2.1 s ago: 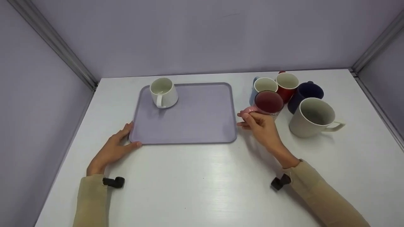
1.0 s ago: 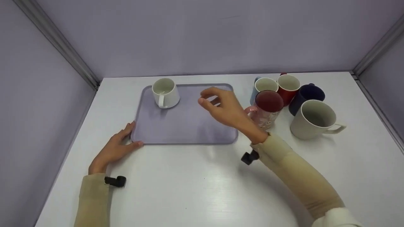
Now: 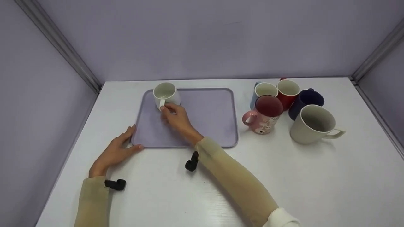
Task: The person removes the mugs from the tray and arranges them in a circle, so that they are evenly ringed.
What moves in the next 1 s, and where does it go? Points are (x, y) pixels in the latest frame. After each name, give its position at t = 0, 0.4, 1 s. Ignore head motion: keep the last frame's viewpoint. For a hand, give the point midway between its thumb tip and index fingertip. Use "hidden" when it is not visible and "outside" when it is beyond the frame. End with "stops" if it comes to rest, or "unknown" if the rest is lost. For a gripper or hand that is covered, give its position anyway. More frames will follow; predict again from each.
small white mug: (166, 96) (166, 98) (182, 93)
right hand: (162, 107) (164, 109) (188, 107)

